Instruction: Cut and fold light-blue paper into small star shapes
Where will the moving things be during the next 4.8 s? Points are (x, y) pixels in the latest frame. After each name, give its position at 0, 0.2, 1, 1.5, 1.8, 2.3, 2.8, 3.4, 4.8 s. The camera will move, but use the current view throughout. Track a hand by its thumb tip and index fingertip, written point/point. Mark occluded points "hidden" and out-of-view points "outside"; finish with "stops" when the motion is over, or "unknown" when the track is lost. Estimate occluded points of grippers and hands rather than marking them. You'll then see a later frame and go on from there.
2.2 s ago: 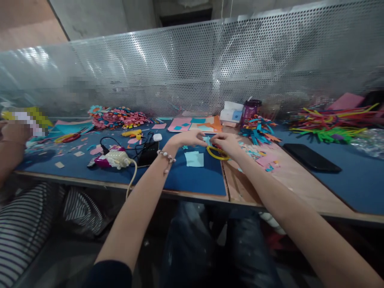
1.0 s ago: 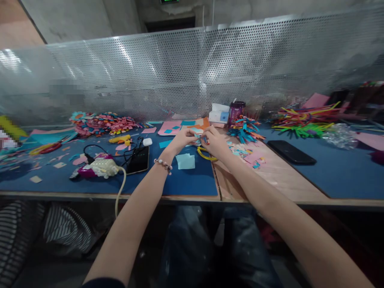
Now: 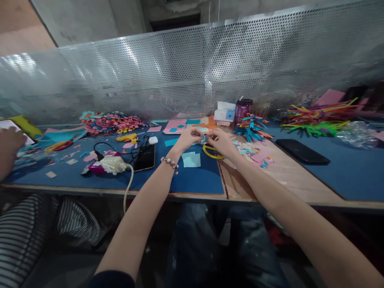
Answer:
left hand: (204, 139)/(203, 136) (205, 138)/(204, 135) (206, 138)/(204, 137) (208, 139)/(204, 140) (208, 139)/(205, 140) (207, 139)/(207, 138) (207, 139)/(208, 138) (208, 139)/(207, 138) (207, 131)/(208, 134)

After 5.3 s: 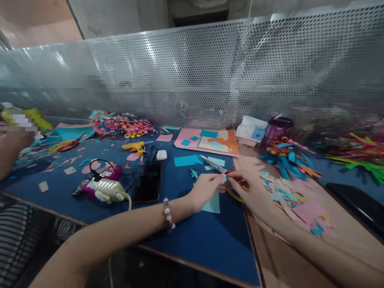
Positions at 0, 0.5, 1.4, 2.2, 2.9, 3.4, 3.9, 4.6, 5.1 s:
small folded light-blue paper star: (224, 178) (227, 188) (226, 193) (227, 196) (227, 196) (228, 197) (232, 200) (235, 195) (234, 194)
left hand: (227, 175)/(232, 180) (228, 180)/(233, 187) (227, 187)/(224, 192) (229, 193)/(225, 197) (229, 194)/(226, 193) (230, 195)/(228, 193) (230, 196)/(227, 196) (226, 185)/(226, 188) (231, 195)/(234, 208)
right hand: (230, 180)/(228, 177) (235, 190)/(232, 189) (233, 193)/(229, 194) (231, 195)/(230, 203) (231, 194)/(231, 203) (231, 197)/(231, 203) (235, 197)/(236, 203) (238, 200)/(233, 195) (246, 201)/(233, 198)

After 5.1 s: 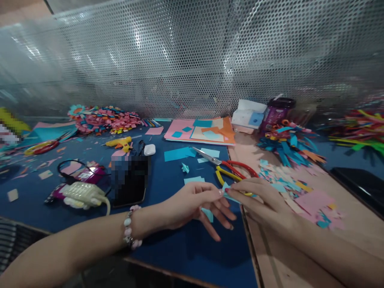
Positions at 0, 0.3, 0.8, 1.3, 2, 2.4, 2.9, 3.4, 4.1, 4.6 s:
small folded light-blue paper star: (227, 190) (225, 187) (225, 191) (224, 192) (221, 197) (222, 200) (222, 200) (224, 206) (220, 199) (221, 196)
left hand: (223, 193)/(227, 207) (221, 191)/(222, 200) (225, 198)/(223, 207) (222, 187)/(225, 207) (226, 197)/(229, 206) (226, 200)/(228, 209) (225, 204)/(231, 213) (228, 206)/(232, 220) (225, 194)/(230, 211) (223, 195)/(229, 208)
right hand: (241, 198)/(226, 195) (237, 191)/(229, 181) (226, 191)/(228, 199) (229, 197)/(231, 203) (231, 193)/(224, 193) (225, 193)/(223, 200) (225, 195)/(227, 206) (226, 198)/(228, 206) (229, 198)/(224, 195) (230, 194)/(226, 199)

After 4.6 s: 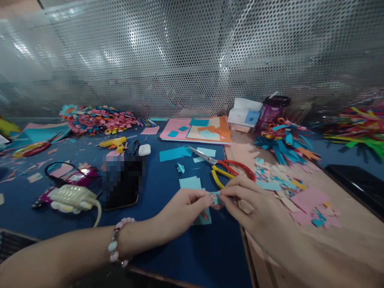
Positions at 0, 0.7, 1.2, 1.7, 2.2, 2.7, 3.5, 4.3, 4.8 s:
small folded light-blue paper star: (215, 197) (213, 195) (213, 197) (217, 205) (214, 210) (212, 208) (213, 201) stops
left hand: (218, 196)/(224, 208) (216, 190)/(222, 205) (221, 198)/(219, 217) (219, 202)/(218, 221) (215, 205)/(207, 224) (215, 200)/(215, 220) (218, 204)/(220, 214) (219, 202)/(223, 213) (217, 204)/(218, 216)
right hand: (225, 194)/(221, 200) (222, 207)/(212, 200) (224, 197)/(220, 198) (222, 199)/(221, 205) (223, 204)/(225, 213) (221, 210)/(217, 209) (222, 195)/(219, 205) (222, 190)/(220, 202) (219, 195)/(217, 203)

